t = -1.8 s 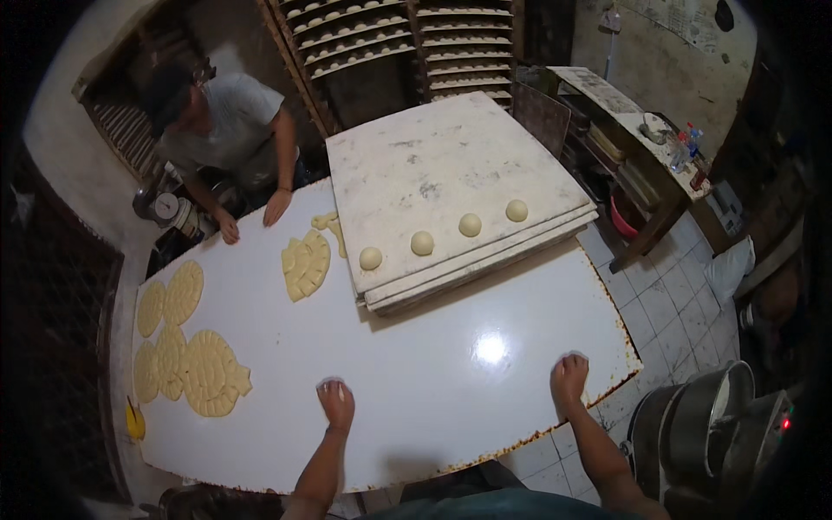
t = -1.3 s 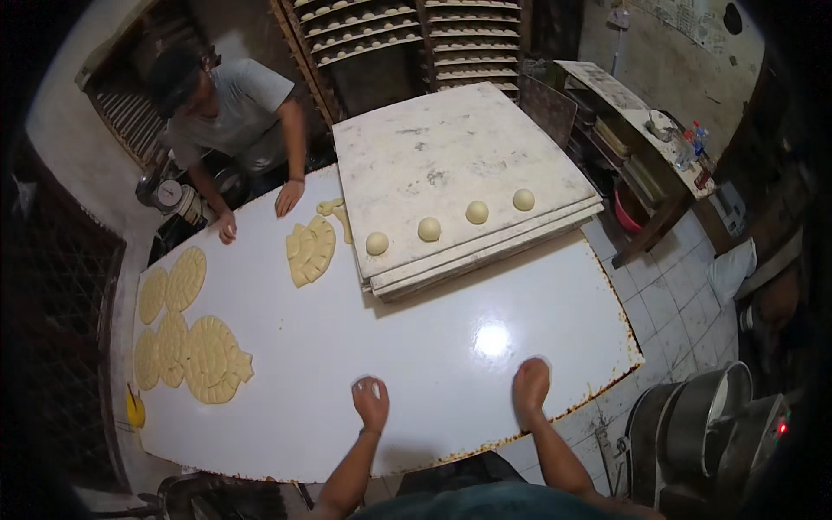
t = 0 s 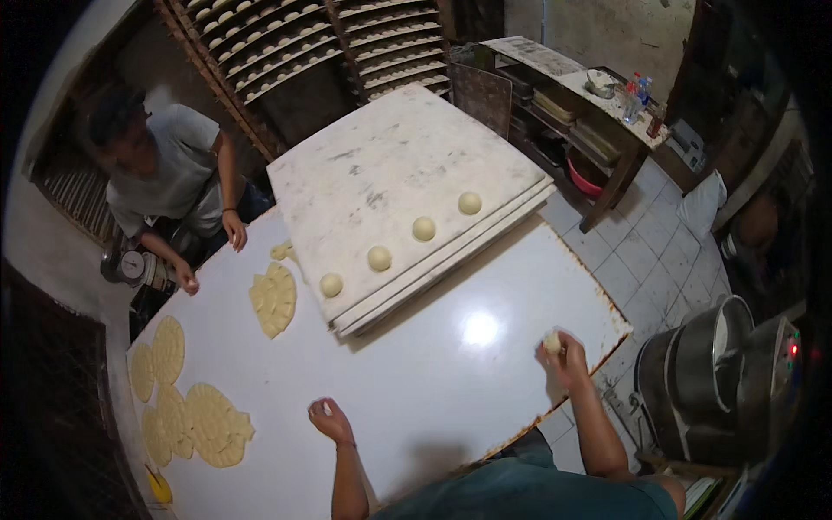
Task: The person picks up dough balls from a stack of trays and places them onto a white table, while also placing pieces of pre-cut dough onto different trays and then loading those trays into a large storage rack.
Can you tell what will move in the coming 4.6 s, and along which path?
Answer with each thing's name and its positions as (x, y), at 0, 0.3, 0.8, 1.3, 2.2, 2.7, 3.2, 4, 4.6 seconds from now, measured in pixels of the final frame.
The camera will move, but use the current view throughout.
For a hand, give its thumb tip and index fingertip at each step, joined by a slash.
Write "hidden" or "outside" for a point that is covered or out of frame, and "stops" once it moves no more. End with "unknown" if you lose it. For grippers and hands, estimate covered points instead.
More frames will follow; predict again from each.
dough ball: (553, 343) (544, 175) (520, 172) stops
dough ball: (325, 409) (337, 403) (491, 188) stops
dough ball: hidden hidden hidden hidden hidden (283, 435) (494, 421) (506, 419) (499, 402)
dough ball: hidden hidden hidden hidden hidden (274, 452) (369, 430) (346, 463) (335, 455)
left hand: (328, 403)/(327, 403) (324, 399)/(321, 394) (503, 201)/(493, 182) (486, 217)/(475, 191) (394, 457)/(383, 445) (283, 445)/(286, 445) (391, 427)/(376, 416) (359, 454)/(358, 453) (344, 444)/(342, 447)
right hand: (557, 336)/(549, 333) (541, 186)/(540, 163) (528, 189)/(514, 169) (545, 179)/(545, 153) (327, 404)/(326, 403) (290, 443)/(296, 436) (510, 397)/(519, 386) (499, 414)/(503, 415) (498, 396)/(499, 399)

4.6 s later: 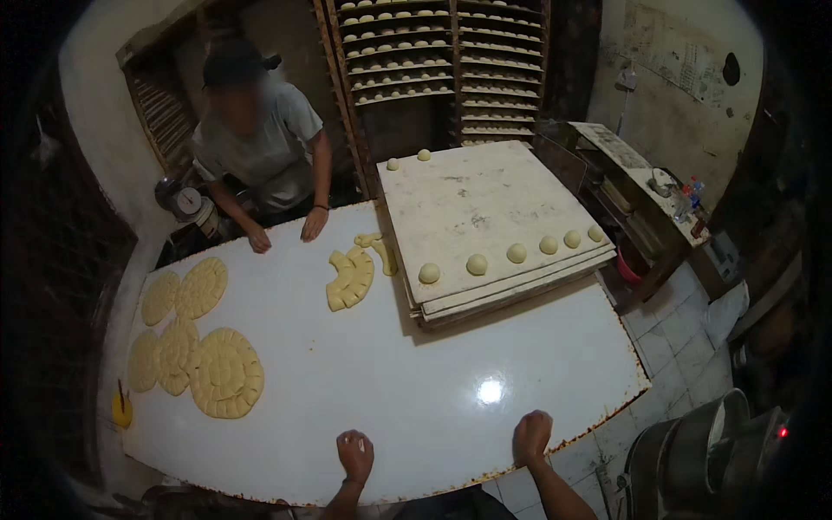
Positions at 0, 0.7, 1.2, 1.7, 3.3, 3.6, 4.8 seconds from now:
dough ball: (534, 424) (525, 438) (542, 424) (455, 225) stops
dough ball: (356, 443) (331, 453) (299, 431) (341, 351) (418, 235) stops
left hand: (365, 438)/(361, 439) (342, 449)/(337, 450) (302, 427)/(299, 426) (349, 349)/(341, 341) (415, 249)/(403, 225) (358, 386)/(343, 369) (419, 439)/(413, 422)
right hand: (530, 422)/(530, 425) (517, 435)/(519, 434) (545, 418)/(543, 416) (451, 232)/(453, 217) (457, 232)/(460, 209) (372, 361)/(368, 354) (548, 435)/(549, 428)

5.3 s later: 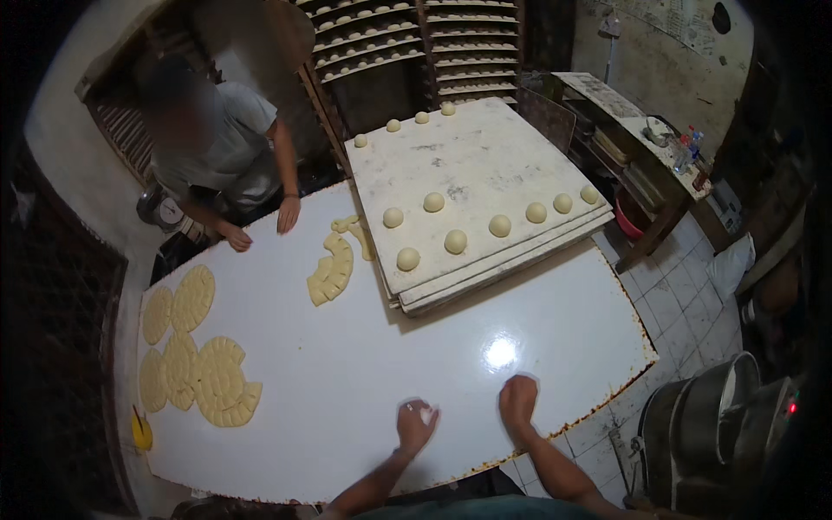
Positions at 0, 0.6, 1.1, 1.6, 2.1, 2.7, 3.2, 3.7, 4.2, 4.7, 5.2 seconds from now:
dough ball: (519, 390) (554, 374) (519, 412) (549, 401) (509, 175) stops
dough ball: (424, 415) (353, 385) (392, 407) (347, 382) (377, 324) (464, 185) stops
dough ball: hidden hidden hidden hidden hidden hidden hidden (317, 385) (542, 424) (537, 411) (579, 364)
dough ball: hidden hidden hidden hidden hidden hidden hidden (337, 400) (421, 412) (418, 412) (365, 366)
left hand: (428, 416)/(424, 415) (376, 391)/(376, 390) (393, 397)/(390, 399) (365, 385)/(363, 385) (384, 322)/(376, 314) (429, 241)/(415, 224) (289, 451)/(283, 445) (288, 406)/(282, 402) (421, 397)/(413, 388) (423, 401)/(420, 404) (381, 369)/(380, 370)
right hand: (508, 396)/(511, 394) (540, 382)/(541, 380) (519, 404)/(520, 403) (541, 393)/(545, 386) (507, 180)/(504, 159) (560, 337)/(557, 332) (288, 385)/(292, 375) (310, 397)/(314, 387) (558, 416)/(563, 411) (533, 401)/(536, 401) (564, 372)/(565, 371)

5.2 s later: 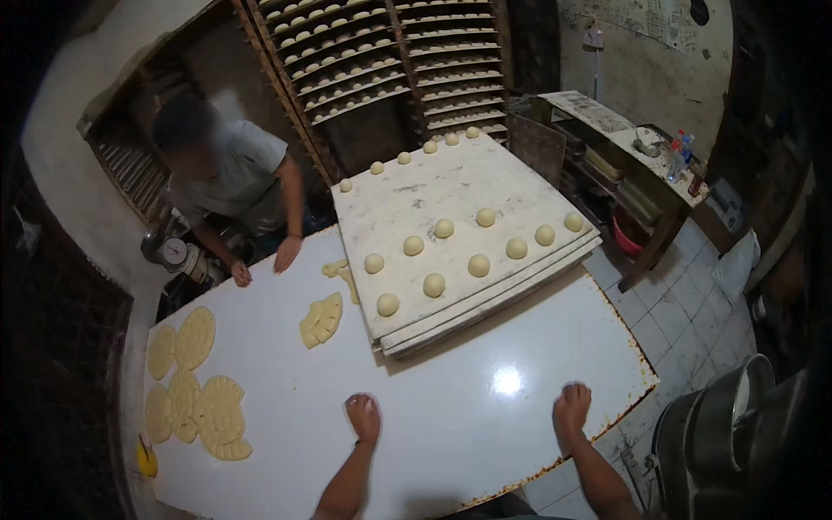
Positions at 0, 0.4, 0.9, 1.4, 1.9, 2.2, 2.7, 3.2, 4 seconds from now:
dough ball: (572, 396) (554, 400) (547, 440) (557, 192) (541, 194) stops
dough ball: (360, 406) (362, 412) (346, 448) (332, 422) (514, 209) stops
dough ball: hidden hidden hidden hidden hidden hidden hidden (264, 427) (506, 463)
left hand: (376, 409)/(376, 409) (367, 414)/(367, 414) (354, 441)/(355, 443) (334, 409)/(327, 406) (525, 220)/(521, 207) (464, 253)/(454, 232) (346, 497)/(342, 491) (294, 505)/(294, 500) (417, 467)/(413, 463)
right hand: (558, 406)/(559, 404) (548, 404)/(549, 403) (544, 436)/(549, 432) (557, 207)/(558, 189) (638, 272)/(634, 270) (603, 357)/(600, 358) (326, 415)/(320, 412) (268, 437)/(266, 424) (502, 465)/(505, 459)

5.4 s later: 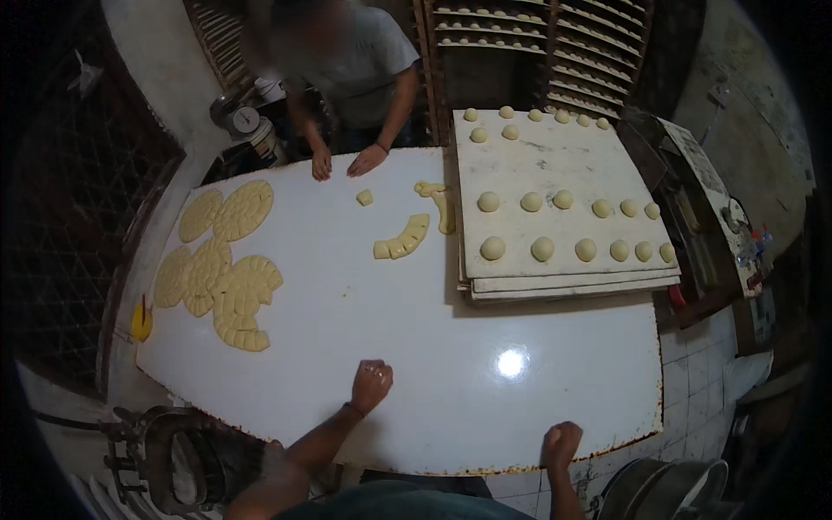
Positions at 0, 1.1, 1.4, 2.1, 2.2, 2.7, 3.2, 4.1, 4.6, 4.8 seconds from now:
dough ball: (562, 435) hidden hidden (519, 444) (549, 419) (510, 428) (540, 447) (513, 163) stops
dough ball: (377, 373) (395, 384) (379, 371) (380, 412) (370, 386) (390, 399) (370, 374) (469, 161) (476, 163) (476, 163)
long dough strip: (443, 207) (458, 215) (408, 243) (431, 245) stops
left hand: (393, 367)/(391, 367) (400, 385)/(400, 378) (392, 378)/(393, 372) (395, 411)/(394, 412) (386, 390)/(385, 390) (396, 391)/(392, 391) (380, 376)/(377, 376) (482, 165)/(477, 155) (383, 392)/(382, 386) (332, 426)/(332, 421)
right hand: (554, 423)/(556, 423) (457, 238)/(460, 240) (433, 309)/(436, 307) (508, 435)/(512, 432) (530, 419)/(533, 416) (507, 421)/(510, 422) (535, 437)/(537, 433) (589, 231)/(590, 212) (414, 383)/(415, 383) (321, 360)/(325, 354)

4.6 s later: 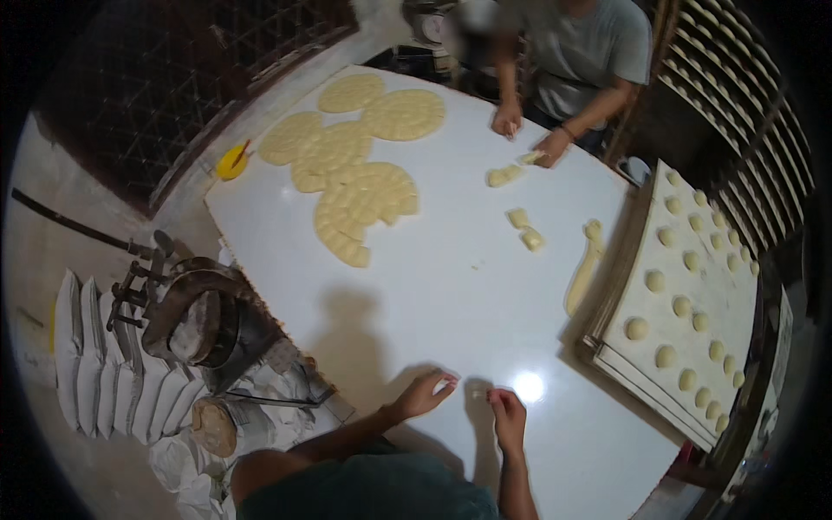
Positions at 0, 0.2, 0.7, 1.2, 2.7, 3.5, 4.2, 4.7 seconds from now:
dough ball: hidden hidden (400, 288) (528, 499) (529, 496) (703, 394) (728, 304) (728, 304)
dough ball: hidden hidden (381, 297) (454, 392) (422, 366) (402, 348) (714, 286) (714, 286)
left hand: (458, 385)/(459, 378) (384, 382)/(386, 376) (374, 265)/(367, 254) (465, 392)/(466, 379) (435, 375)/(432, 374) (405, 337)/(402, 331) (711, 294)/(721, 276) (419, 370)/(421, 356)
right hand: (492, 396)/(490, 394) (417, 316)/(422, 311) (380, 288)/(392, 283) (551, 502)/(558, 505) (527, 486)/(529, 488) (696, 402)/(707, 387) (637, 503)/(632, 501) (474, 323)/(474, 321)

